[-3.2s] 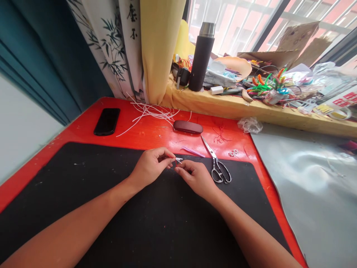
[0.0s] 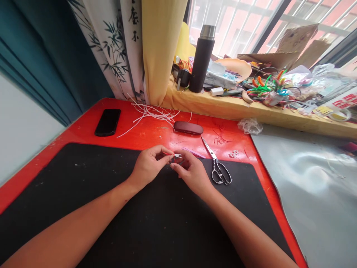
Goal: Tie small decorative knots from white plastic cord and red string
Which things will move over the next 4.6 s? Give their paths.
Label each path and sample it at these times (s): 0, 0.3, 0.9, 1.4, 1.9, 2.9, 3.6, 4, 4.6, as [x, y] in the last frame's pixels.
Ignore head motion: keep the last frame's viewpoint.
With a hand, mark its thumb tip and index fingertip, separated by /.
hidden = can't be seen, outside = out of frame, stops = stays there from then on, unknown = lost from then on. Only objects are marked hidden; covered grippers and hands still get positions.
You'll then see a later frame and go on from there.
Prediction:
thin red string: [173, 159] [174, 159] [173, 159] [173, 160] [175, 160] [175, 181] [175, 180] [179, 184] [174, 162]
right hand: [172, 165]/[173, 155] [174, 163]/[176, 167] [173, 167]/[171, 165] [172, 163]/[170, 167] [173, 167]/[170, 166] [171, 161]/[167, 165] [173, 162]/[170, 165] [173, 162]/[172, 168] [172, 166]/[170, 172]

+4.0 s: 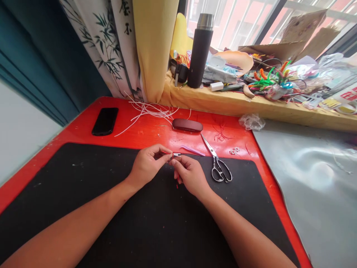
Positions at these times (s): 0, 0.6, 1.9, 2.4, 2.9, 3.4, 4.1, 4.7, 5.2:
short folded white plastic cord: [176, 154] [176, 156] [175, 160] [176, 162] [176, 159] [181, 170] [179, 159] [177, 160] [176, 161]
thin red string: [177, 183] [172, 161] [174, 163] [175, 164] [173, 163] [179, 168] [174, 163] [170, 166] [171, 166]
left hand: [172, 155]/[171, 155] [173, 156]/[172, 156] [171, 161]/[173, 162] [172, 162]/[175, 162] [174, 160]/[171, 158] [180, 170]/[177, 168] [175, 159]/[173, 159] [172, 160]/[173, 160] [169, 160]/[172, 161]
right hand: [171, 160]/[170, 167] [170, 165]/[169, 171] [179, 164]/[176, 163] [177, 165]/[176, 161] [180, 163]/[179, 156] [180, 165]/[175, 166] [173, 169]/[169, 171] [168, 174]/[168, 180] [170, 174]/[168, 177]

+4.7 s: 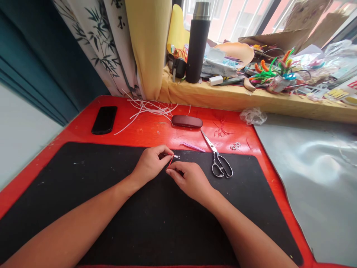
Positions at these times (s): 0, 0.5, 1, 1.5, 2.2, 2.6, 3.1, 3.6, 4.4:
thin red string: [170, 162] [171, 162] [169, 162] [172, 157] [173, 153] [174, 153] [173, 155] [176, 169] [178, 175]
right hand: [168, 171]/[168, 177] [170, 171]/[168, 173] [168, 171]/[167, 174] [173, 161]/[171, 164] [177, 147]/[177, 154] [177, 145]/[177, 153] [177, 146]/[177, 154] [184, 145]/[184, 149] [171, 156]/[172, 155]

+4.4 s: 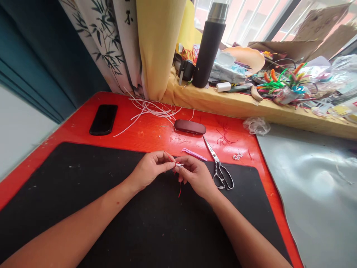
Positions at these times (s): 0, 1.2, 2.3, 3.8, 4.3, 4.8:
thin red string: [180, 187] [176, 182] [182, 182] [177, 174] stops

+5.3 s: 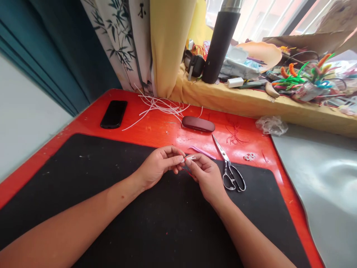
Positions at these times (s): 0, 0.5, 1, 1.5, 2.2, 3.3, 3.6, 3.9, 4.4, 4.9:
short folded white plastic cord: [189, 158] [184, 160] [186, 159] [186, 157] [181, 158] [180, 165] [179, 163] [178, 167] stops
thin red string: [185, 162] [184, 160] [183, 164] [185, 170] [181, 155] [188, 173] [187, 171] [186, 172] [184, 171] [182, 166]
left hand: [187, 159]/[184, 159] [186, 156]/[182, 159] [186, 158]/[183, 161] [184, 158]/[185, 154] [181, 152]/[183, 152] [178, 165]/[181, 162] stops
right hand: [186, 159]/[186, 163] [184, 160]/[185, 164] [182, 159]/[184, 164] [184, 157]/[185, 163] [182, 158]/[183, 163] [181, 166]/[184, 170] [180, 165]/[186, 170] [180, 164]/[184, 170] stops

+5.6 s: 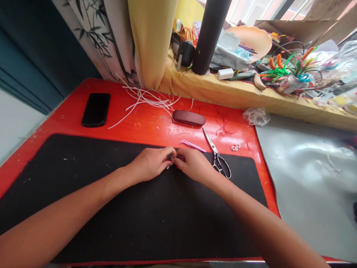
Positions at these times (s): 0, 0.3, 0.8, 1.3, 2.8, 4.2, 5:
thin red string: [173, 160] [173, 160] [175, 161] [180, 166] [184, 177] [174, 158] [175, 157]

